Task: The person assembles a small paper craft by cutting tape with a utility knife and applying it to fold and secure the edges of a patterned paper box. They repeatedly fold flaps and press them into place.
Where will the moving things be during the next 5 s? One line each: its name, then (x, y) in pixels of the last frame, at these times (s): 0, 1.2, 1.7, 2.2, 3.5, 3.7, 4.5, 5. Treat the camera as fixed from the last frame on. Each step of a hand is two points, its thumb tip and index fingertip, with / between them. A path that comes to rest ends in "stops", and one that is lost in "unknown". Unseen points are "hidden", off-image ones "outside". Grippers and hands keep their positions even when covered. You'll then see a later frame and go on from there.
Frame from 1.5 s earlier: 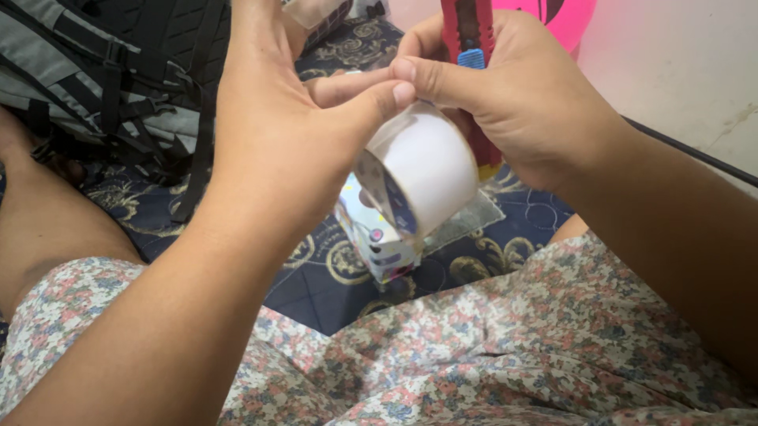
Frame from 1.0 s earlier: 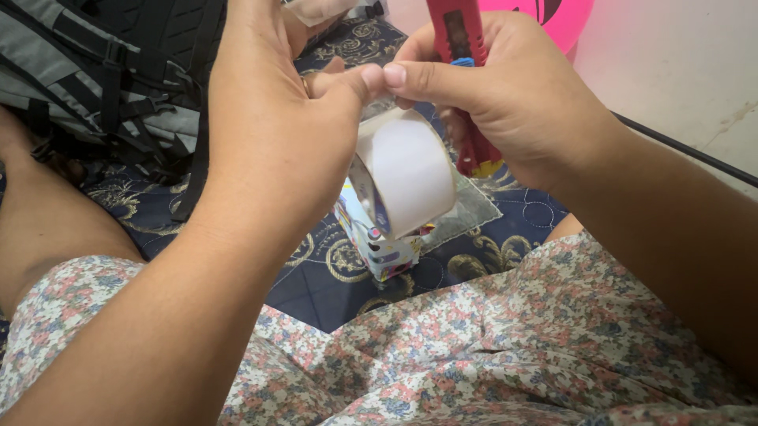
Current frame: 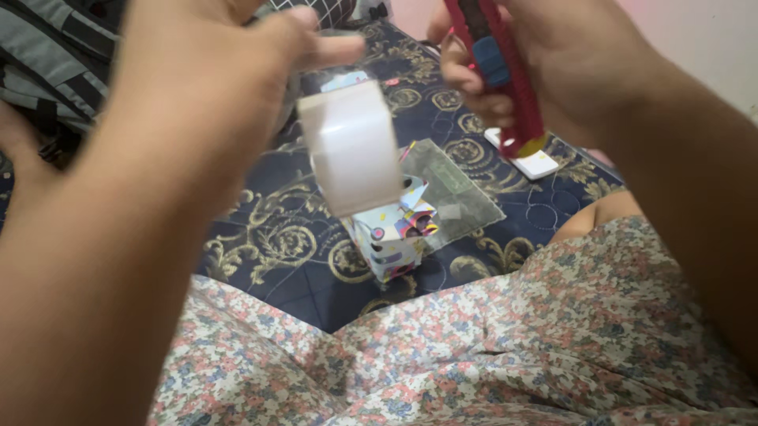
roll of clear tape: (351, 148) (341, 131) (336, 162) (335, 157) (358, 178) (369, 181) (315, 155) (303, 110)
pink utility knife: hidden (448, 87) (427, 113) (423, 132) hidden hidden hidden hidden
left hand: (325, 31)/outside (280, 17)/outside (283, 24)/outside (286, 74)/outside (357, 110)/outside (365, 109)/outside (276, 31)/outside (287, 24)/(290, 19)
right hand: outside/(434, 42) (371, 95)/(385, 122) (362, 112)/(379, 137) (374, 117)/(378, 137) (406, 88)/(425, 64) (406, 93)/(425, 68) (415, 97)/(407, 96) (399, 65)/(399, 54)

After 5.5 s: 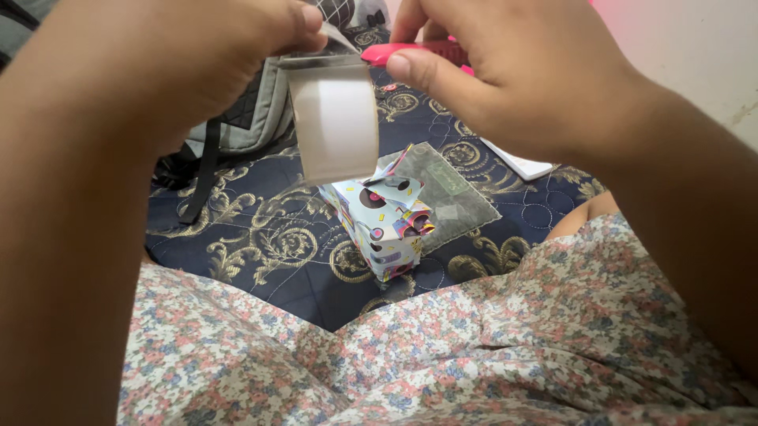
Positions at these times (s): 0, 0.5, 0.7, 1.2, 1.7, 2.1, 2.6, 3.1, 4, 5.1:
roll of clear tape: (333, 121) (313, 139) (290, 158) (308, 310) stops
pink utility knife: hidden hidden (326, 98) hidden (491, 132) (480, 186) stops
patterned paper box: (378, 213) (378, 213) (378, 213) (378, 213) (378, 213) (378, 213) (378, 213) (378, 213) (378, 213) (390, 195)
small piece of clear tape: hidden hidden hidden hidden (290, 111) (378, 147) (382, 106) (386, 110) hidden (417, 50)
left hand: (308, 21)/(307, 32) (295, 47)/(290, 33) (266, 62)/(263, 23) (206, 55)/(206, 44) outside outside outside (370, 14)/outside (337, 119)/(276, 16) (354, 147)/(308, 68)
right hand: (393, 67)/(403, 39) (354, 88)/(380, 58) (328, 105)/(355, 72) (367, 108)/(389, 88) (469, 137)/(454, 123) (469, 181)/(467, 148) (422, 48)/(405, 105) (412, 87)/(397, 102) (467, 95)/(465, 23) (409, 152)/(423, 58)

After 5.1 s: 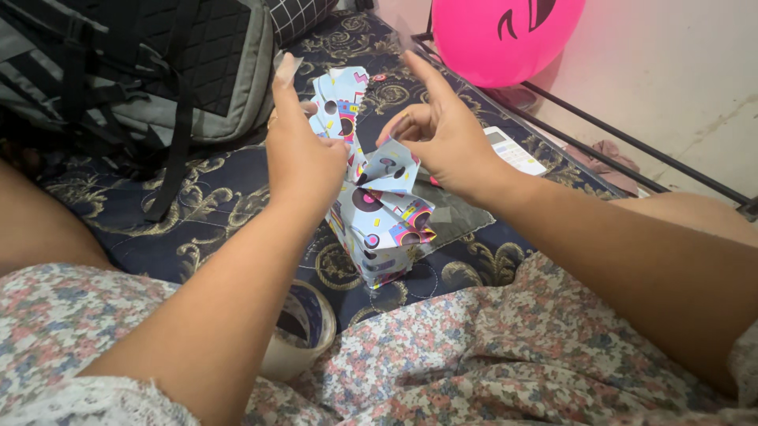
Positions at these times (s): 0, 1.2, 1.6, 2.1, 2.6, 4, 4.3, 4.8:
small piece of clear tape: (403, 45) (415, 54) (415, 49) (408, 46) (409, 37) (409, 26) (410, 28) hidden
left hand: (333, 146)/(284, 58) (353, 146)/(293, 56) (354, 147)/(300, 51) (368, 132)/(297, 28) (362, 125)/(305, 25) (381, 110)/(320, 1) (386, 109)/(327, 3) (385, 109)/(332, 10)
right hand: (392, 153)/(408, 54) (386, 124)/(420, 70) (389, 132)/(418, 65) (395, 134)/(414, 63) (390, 111)/(414, 51) (394, 103)/(411, 38) (398, 106)/(414, 41) (400, 103)/(419, 29)

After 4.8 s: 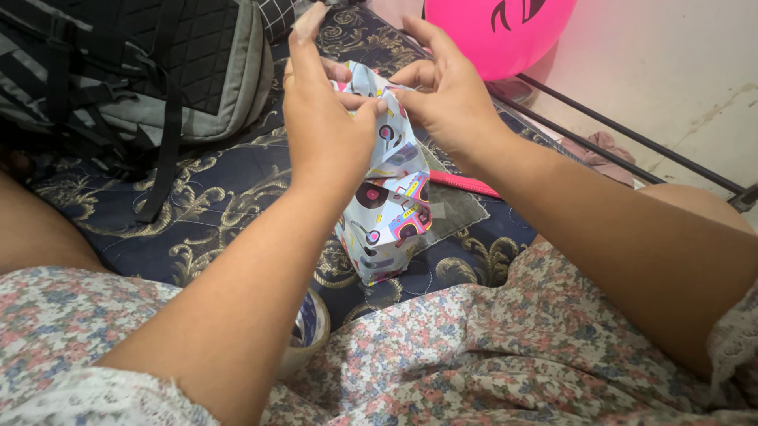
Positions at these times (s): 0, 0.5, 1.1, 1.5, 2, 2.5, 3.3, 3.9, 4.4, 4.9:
patterned paper box: (377, 198) (369, 196) (366, 196) stops
small piece of clear tape: hidden hidden hidden hidden hidden hidden hidden (388, 16) (387, 54) (383, 81)
left hand: (376, 102)/(319, 3) (368, 86)/outside (366, 78)/(366, 25) (374, 98)/(372, 1) (365, 95)/outside (362, 94)/(362, 11) (378, 86)/(354, 12) (382, 93)/(371, 1) (365, 83)/(355, 12) (355, 76)/(354, 10)
right hand: (392, 96)/(409, 20) (386, 94)/(402, 23) (386, 96)/(404, 30) (382, 99)/(405, 32) (386, 98)/(406, 31) (400, 85)/(405, 27) (382, 88)/(397, 8) (387, 89)/(403, 15) (420, 62)/(411, 69) (398, 88)/(402, 91)

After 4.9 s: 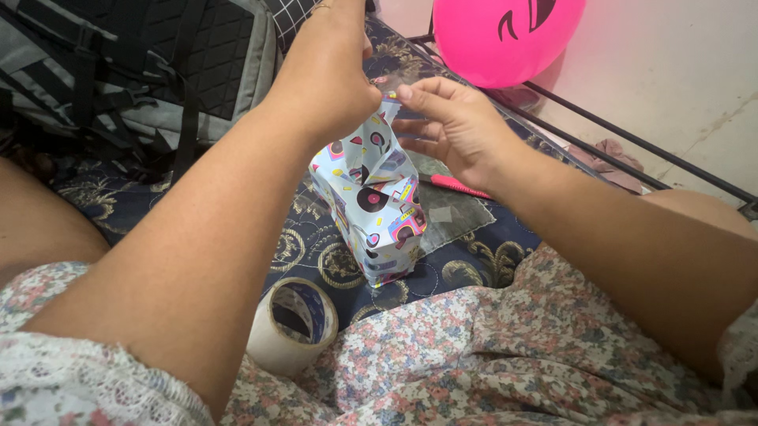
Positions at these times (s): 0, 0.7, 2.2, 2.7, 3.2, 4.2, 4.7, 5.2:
left hand: (366, 80)/(366, 16) (367, 82)/(366, 7) (383, 89)/(362, 3) (374, 83)/(365, 18) (382, 96)/(360, 8) (389, 92)/outside (374, 92)/outside (382, 88)/(380, 1)
right hand: (408, 92)/(411, 95) (396, 96)/(406, 98) (394, 94)/(421, 64) (401, 88)/(410, 56) (387, 104)/(389, 81) (390, 98)/(391, 88) (401, 91)/(397, 90) (432, 64)/(407, 74)

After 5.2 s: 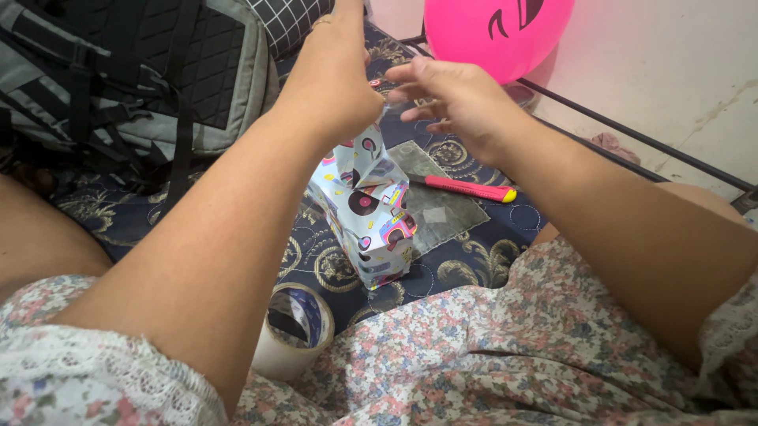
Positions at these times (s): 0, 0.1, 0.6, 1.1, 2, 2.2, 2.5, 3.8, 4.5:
pink utility knife: (464, 187) (464, 187) (450, 199) (448, 160) (444, 165) (442, 166) (398, 99) (502, 173) (471, 217)
left hand: (368, 94)/(361, 10) (369, 94)/(361, 9) (363, 98)/outside (358, 91)/outside (363, 85)/outside (370, 85)/outside (370, 89)/outside (329, 21)/outside outside
right hand: (416, 69)/(393, 79) (428, 69)/(407, 79) (445, 214)/(435, 189) (424, 120)/(407, 97) (406, 105)/(390, 100) (402, 107)/(388, 97) (400, 106)/(395, 96) (460, 159)/(470, 166) (445, 32)/(406, 77)

